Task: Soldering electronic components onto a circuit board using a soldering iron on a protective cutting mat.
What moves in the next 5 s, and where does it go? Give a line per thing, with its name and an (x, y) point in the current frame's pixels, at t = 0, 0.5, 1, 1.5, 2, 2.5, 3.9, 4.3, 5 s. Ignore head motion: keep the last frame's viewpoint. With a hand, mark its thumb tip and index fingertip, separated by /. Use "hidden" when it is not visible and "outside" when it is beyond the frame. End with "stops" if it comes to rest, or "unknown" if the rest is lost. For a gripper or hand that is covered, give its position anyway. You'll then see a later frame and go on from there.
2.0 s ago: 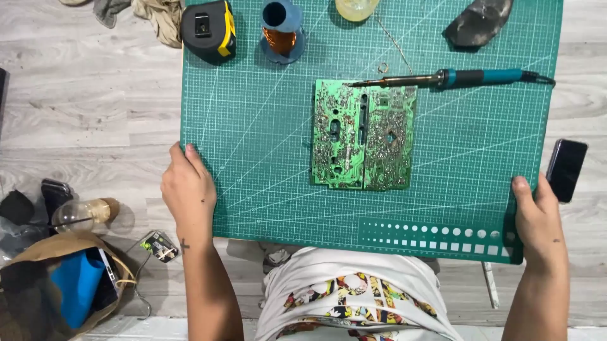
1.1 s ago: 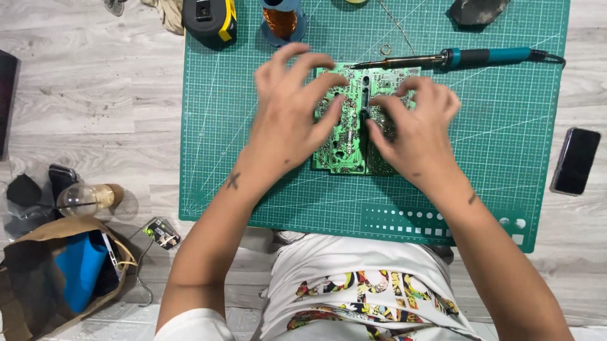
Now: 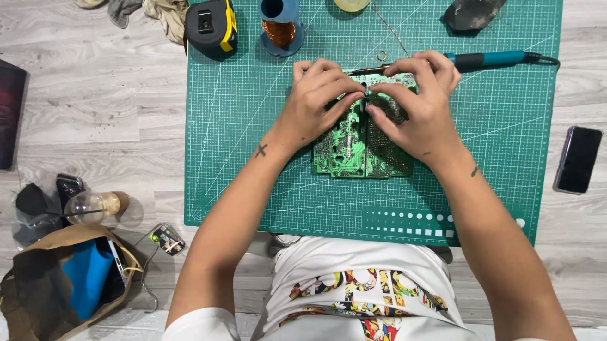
teal and black soldering iron: (457, 63) (457, 63) (456, 67) (499, 35) (502, 39) (538, 48) outside (499, 70) (495, 65)
green circuit board: (363, 128) (363, 128) (363, 128) (375, 127) (375, 130) (378, 131) (393, 127) (384, 135) (380, 134)
left hand: (363, 99)/(362, 91) (368, 102)/(368, 95) (342, 75)/(342, 75) (335, 74)/(335, 72) (337, 76)/(337, 72) (340, 76)/(338, 73) (351, 70)/(353, 71) (341, 79)/(344, 75) (357, 93)/(355, 89)
right hand: (370, 106)/(376, 93) (381, 93)/(385, 89) (447, 77)/(446, 47) (490, 38)/(487, 23) (500, 34)/(490, 34) (556, 42)/(579, 26) outside (452, 67)/(447, 70) (483, 46)/(465, 63)

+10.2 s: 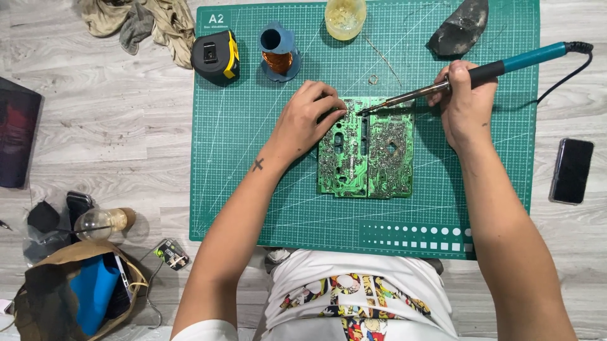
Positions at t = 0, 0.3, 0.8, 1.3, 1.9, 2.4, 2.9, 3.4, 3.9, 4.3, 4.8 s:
left hand: (343, 113)/(342, 109) (344, 112)/(343, 108) (343, 112)/(342, 109) (342, 111)/(343, 107) (337, 105)/(338, 99) (336, 104)/(337, 100) (336, 102)/(336, 101) (332, 103)/(333, 98) stops
right hand: (455, 64)/(445, 77) (451, 65)/(445, 77) (448, 66)/(442, 78) (454, 64)/(447, 74) (459, 59)/(450, 72) (449, 62)/(439, 76) (451, 62)/(442, 74) (449, 66)/(437, 75) (441, 68)/(433, 75) stops

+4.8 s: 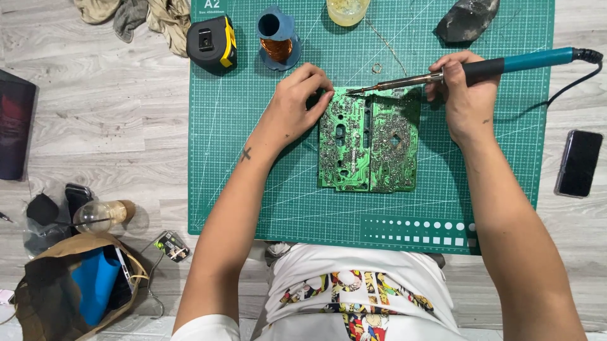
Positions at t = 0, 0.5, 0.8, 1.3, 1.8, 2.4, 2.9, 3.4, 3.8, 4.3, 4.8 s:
teal and black soldering iron: (459, 72) (457, 73) (455, 73) (454, 74) (454, 74) (454, 73) (466, 66) (459, 71) (449, 76) stops
right hand: (447, 61)/(440, 67) (444, 61)/(437, 67) (445, 60)/(439, 67) (440, 63)/(436, 69) (439, 63)/(436, 68) (439, 63)/(436, 67) (472, 50)/(454, 59) (446, 60)/(441, 64) (430, 71)/(428, 68) (428, 73)/(428, 69) (424, 74)/(425, 71)

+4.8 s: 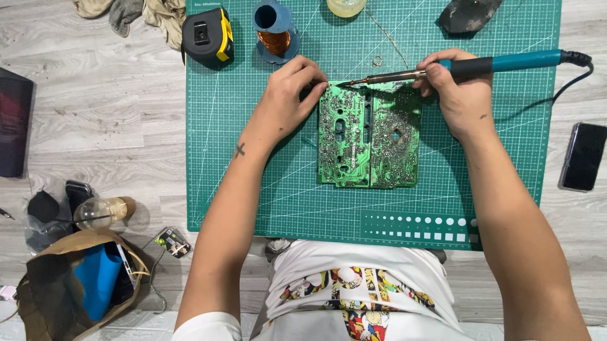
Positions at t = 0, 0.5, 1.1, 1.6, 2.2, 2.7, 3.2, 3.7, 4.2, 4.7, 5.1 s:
teal and black soldering iron: (449, 69) (449, 69) (448, 69) (448, 68) (447, 68) (447, 68) (449, 67) (467, 59) (474, 68) (470, 69) (469, 68)
left hand: (325, 85)/(323, 83) (324, 86)/(322, 83) (324, 85)/(322, 84) (324, 85)/(323, 82) (323, 86)/(322, 84) (324, 86)/(322, 83) (324, 86)/(322, 83) (324, 84)/(323, 82) (340, 105)/(337, 107) (341, 113)/(339, 115) (342, 111)/(340, 112)
right hand: (425, 67)/(426, 63) (427, 66)/(427, 63) (427, 67)/(426, 63) (430, 66)/(426, 62) (428, 66)/(427, 61) (428, 67)/(426, 62) (430, 67)/(427, 61) (478, 54)/(457, 53) (464, 51)/(455, 69) (458, 54)/(452, 67) (456, 52)/(451, 66)

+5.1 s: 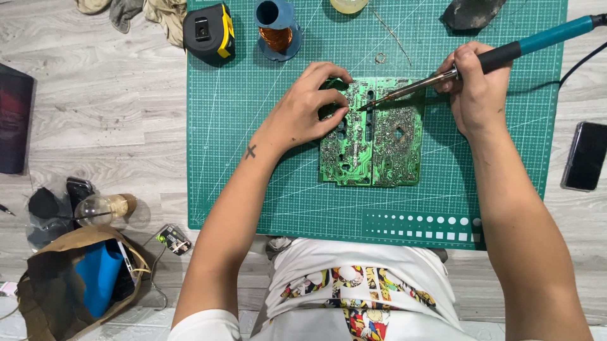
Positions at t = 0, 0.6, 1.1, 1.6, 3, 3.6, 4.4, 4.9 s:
teal and black soldering iron: (472, 66) (470, 66) (472, 64) (471, 64) (473, 63) (472, 62) (496, 38) (509, 24)
left hand: (344, 109)/(342, 110) (348, 110)/(344, 110) (346, 109)/(343, 110) (345, 110)/(342, 111) (348, 108)/(345, 107) (348, 107)/(345, 107) (345, 89)/(344, 87) (342, 92)/(344, 90)
right hand: (460, 50)/(454, 64) (457, 52)/(453, 64) (459, 50)/(456, 59) (460, 51)/(457, 58) (461, 48)/(454, 60) (461, 47)/(456, 58) (515, 9)/(469, 23) outside/(490, 9)

